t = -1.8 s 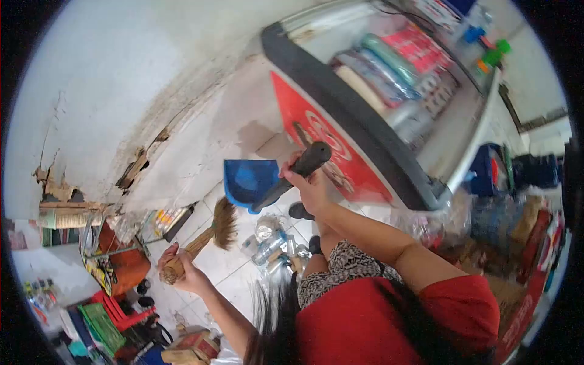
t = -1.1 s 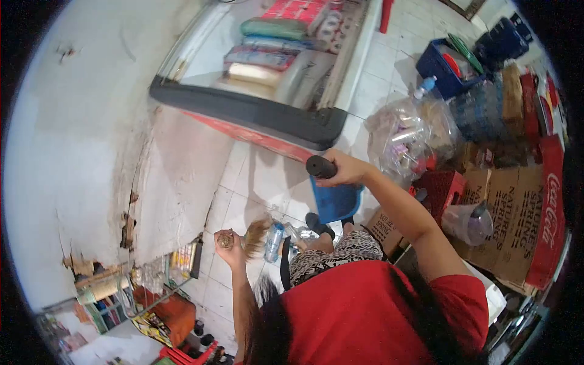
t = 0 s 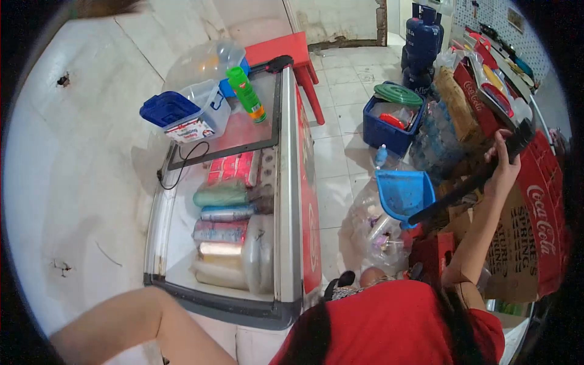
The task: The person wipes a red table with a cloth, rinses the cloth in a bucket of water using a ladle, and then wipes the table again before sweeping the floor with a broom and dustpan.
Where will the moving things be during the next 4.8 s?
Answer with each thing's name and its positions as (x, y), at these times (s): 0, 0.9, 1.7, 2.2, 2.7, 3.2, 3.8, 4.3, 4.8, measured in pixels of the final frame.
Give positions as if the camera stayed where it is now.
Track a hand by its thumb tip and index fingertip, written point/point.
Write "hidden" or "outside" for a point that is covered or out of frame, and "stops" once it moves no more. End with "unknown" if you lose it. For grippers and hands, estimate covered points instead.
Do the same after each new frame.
straw broom: hidden outside (336, 4) (346, 11) (345, 16) (330, 11) (324, 14) (327, 19) (326, 37)
blue long-handled dustpan: hidden (367, 67) (338, 24) (347, 23) (353, 23) (339, 14) (323, 31) (330, 37) (338, 45)

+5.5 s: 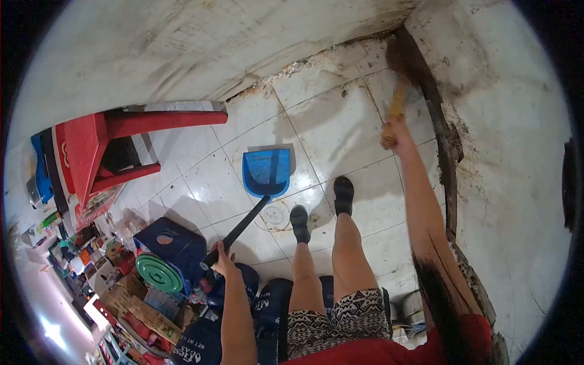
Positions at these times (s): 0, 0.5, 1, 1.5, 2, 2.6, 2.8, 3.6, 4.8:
straw broom: (399, 94) (338, 143) (231, 174) (307, 148) (297, 123) (259, 160) (313, 152) (399, 142) (436, 156)
blue long-handled dustpan: (266, 174) (251, 195) (240, 208) (238, 208) (243, 206) (247, 207) (247, 207) (258, 204) (258, 203)
crumpled clear plastic bag: (377, 89) (377, 89) (377, 89) (377, 89) (377, 89) (377, 89) (377, 89) (377, 95) (236, 148)
left hand: (221, 243)/(219, 244) (211, 256)/(211, 256) (212, 271)/(210, 273) (207, 269)/(204, 270) (208, 265)/(205, 264) (208, 264)/(206, 263) (206, 263)/(205, 263) (213, 265)/(212, 265) (213, 266)/(211, 267)
right hand: (388, 120)/(389, 117) (366, 210)/(372, 177) (264, 193)/(265, 185) (335, 176)/(331, 175) (324, 141)/(321, 144) (286, 193)/(289, 181) (337, 180)/(333, 180) (397, 189)/(406, 171) (428, 210)/(437, 195)

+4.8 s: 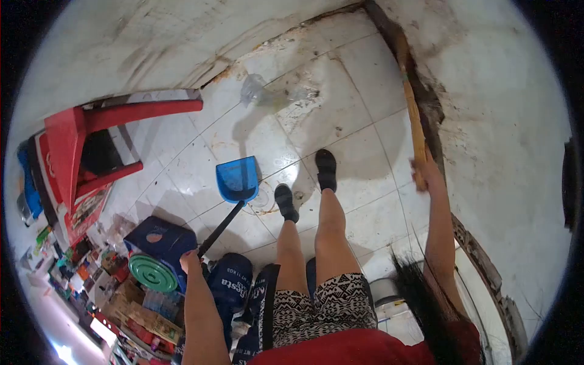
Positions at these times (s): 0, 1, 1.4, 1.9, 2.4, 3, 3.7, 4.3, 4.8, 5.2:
straw broom: (412, 108) (375, 167) (283, 218) (405, 259) (397, 182) (405, 166) (412, 144) (303, 177) (303, 160) (330, 227)
blue long-handled dustpan: (237, 181) (233, 212) (237, 233) (248, 233) (262, 233) (254, 234) (247, 232) (241, 235) (246, 240) (252, 237)
left hand: (197, 250)/(196, 252) (208, 289)/(207, 288) (215, 290)/(213, 289) (232, 296)/(228, 291) (255, 298)/(250, 293) (252, 298)/(247, 294) (247, 298)/(241, 295) (238, 300)/(234, 298) stops
right hand: (412, 163)/(419, 148) (364, 210)/(366, 204) (308, 259)/(311, 239) (390, 284)/(396, 276) (375, 204)/(378, 198) (389, 200)/(393, 191) (403, 173)/(403, 171) (343, 229)/(345, 203) (311, 202)/(315, 195) (342, 293)/(354, 271)

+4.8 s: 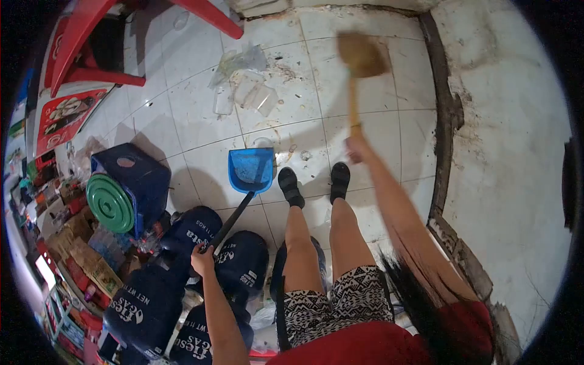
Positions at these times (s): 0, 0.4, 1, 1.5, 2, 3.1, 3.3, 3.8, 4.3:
straw broom: (354, 96) (375, 162) (339, 177) (363, 268) (264, 173) (215, 135) (211, 171) (244, 162) (238, 109)
blue long-handled dustpan: (251, 172) (259, 171) (256, 182) (246, 180) (225, 180) (231, 220) (236, 216) (234, 225) (199, 190)
left hand: (211, 248)/(203, 246) (214, 248)/(209, 243) (197, 251)/(192, 241) (199, 246)/(193, 240) (187, 257)/(185, 252) (232, 297)/(231, 296) (242, 295)/(242, 294) (235, 294)/(235, 293) (189, 252)/(189, 251)
right hand: (347, 141)/(352, 136) (371, 249)/(385, 226) (309, 217)/(310, 214) (350, 302)/(350, 299) (265, 197)/(264, 204) (246, 157)/(248, 162) (252, 201)/(255, 201) (287, 179)/(289, 172) (331, 175)/(326, 136)

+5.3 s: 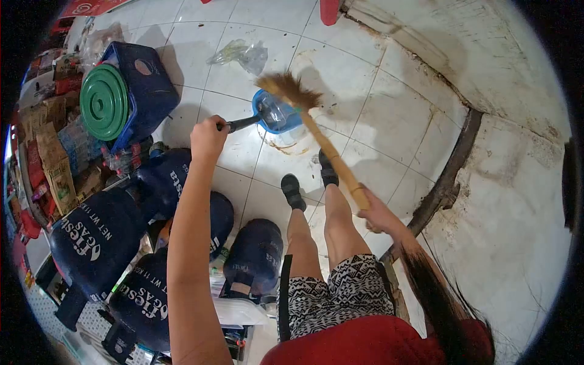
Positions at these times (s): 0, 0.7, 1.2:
straw broom: (324, 143) (383, 137) (290, 173)
blue long-handled dustpan: (277, 111) (262, 132) (253, 145)
clear plastic clamshell container: (278, 112) (266, 128) (258, 143)
left hand: (227, 127)/(223, 125) (194, 174)/(191, 170) (198, 175)/(196, 175)
right hand: (361, 215)/(360, 185) (373, 179)/(381, 165) (331, 227)/(331, 202)

